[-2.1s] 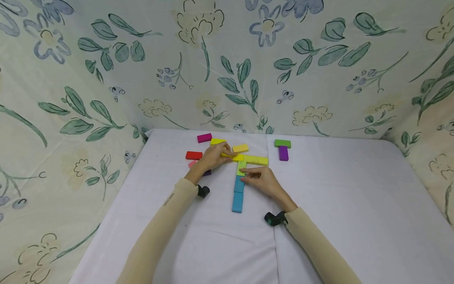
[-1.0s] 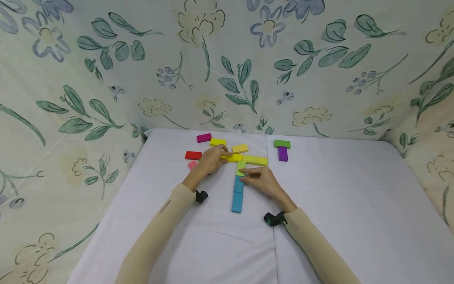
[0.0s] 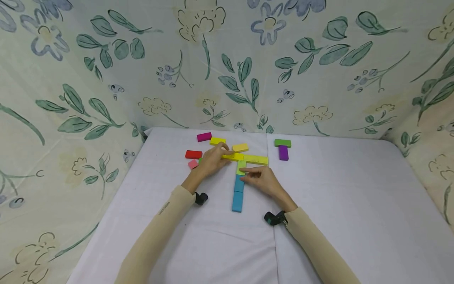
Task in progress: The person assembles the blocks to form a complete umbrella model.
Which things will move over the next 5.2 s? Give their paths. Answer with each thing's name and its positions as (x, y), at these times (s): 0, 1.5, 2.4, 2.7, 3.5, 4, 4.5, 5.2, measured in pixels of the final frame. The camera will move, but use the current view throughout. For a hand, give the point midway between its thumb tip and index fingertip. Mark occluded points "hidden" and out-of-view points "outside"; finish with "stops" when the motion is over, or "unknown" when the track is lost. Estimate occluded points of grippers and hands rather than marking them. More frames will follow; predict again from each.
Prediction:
purple block: (283, 153) (283, 153) (283, 153) (283, 153) (282, 151) (276, 152) (275, 154) (273, 155)
left hand: (236, 158) (244, 202) (244, 189) (242, 166) (248, 165) stops
right hand: (244, 175) (244, 175) (247, 171) (269, 156) (286, 150) (279, 151) (274, 154) (275, 153)

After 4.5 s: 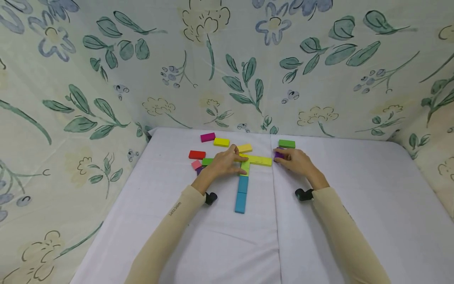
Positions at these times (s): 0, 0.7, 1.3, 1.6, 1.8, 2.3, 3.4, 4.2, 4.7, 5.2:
left hand: (251, 167) (251, 166) (251, 167) (251, 167) (251, 167) (251, 166) (238, 158) (240, 160) (242, 177) (245, 181)
right hand: (278, 155) (279, 154) (279, 154) (279, 154) (279, 155) (279, 155) (266, 161) (265, 160) (254, 174) (250, 177)

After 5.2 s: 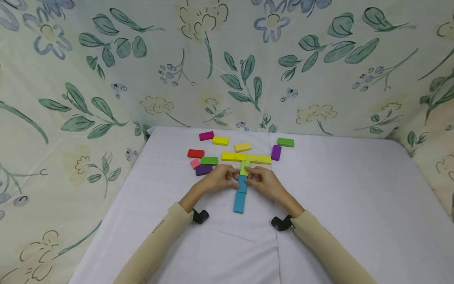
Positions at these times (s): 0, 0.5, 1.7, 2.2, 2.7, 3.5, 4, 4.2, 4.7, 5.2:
left hand: (244, 179) (245, 180) (246, 179) (246, 179) (247, 178) (239, 196) (238, 202) (240, 202) (242, 203) (244, 203)
right hand: (249, 175) (249, 176) (249, 177) (250, 177) (250, 177) (250, 194) (251, 202) stops

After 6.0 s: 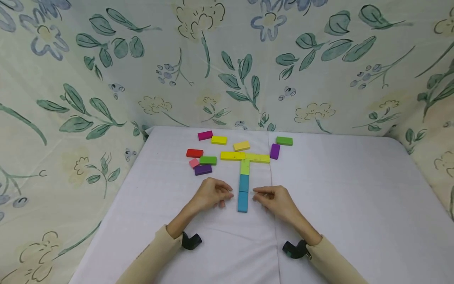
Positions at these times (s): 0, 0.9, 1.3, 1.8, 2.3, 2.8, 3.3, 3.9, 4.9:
green block: (284, 141) (284, 141) (284, 141) (284, 141) (284, 141) (284, 141) (284, 141) (285, 141) (272, 137)
left hand: (236, 194) (236, 155) (237, 155) (237, 156) (237, 156) (246, 159) (249, 163) stops
right hand: (258, 194) (261, 157) (260, 157) (259, 158) (264, 154) (279, 149) (279, 148) (288, 141) (277, 137)

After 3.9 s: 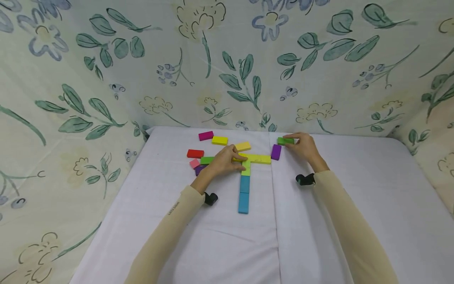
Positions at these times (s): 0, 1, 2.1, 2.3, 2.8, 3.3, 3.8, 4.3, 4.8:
green block: (286, 141) (273, 137) stops
pale orange-yellow block: (243, 147) (243, 147) (243, 147) (243, 147) (243, 147) (242, 147) (246, 144) (254, 134) (255, 132)
right hand: (289, 142) (278, 137) (275, 138) (275, 138) (257, 138) (243, 148) (249, 144) (259, 135) (261, 133)

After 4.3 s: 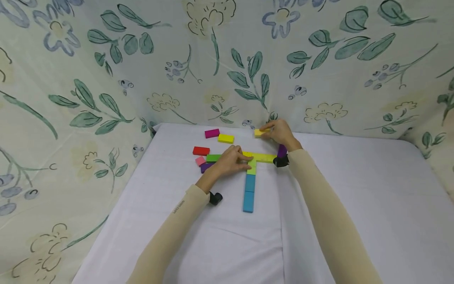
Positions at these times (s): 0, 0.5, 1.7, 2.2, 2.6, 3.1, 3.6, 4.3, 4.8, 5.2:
short yellow block: (226, 138) (226, 138) (226, 138) (226, 138) (226, 138) (226, 138) (226, 138) (227, 139) (236, 137) (240, 135)
right hand: (266, 134) (267, 132) (269, 133) (272, 130) (264, 153) (259, 162) stops

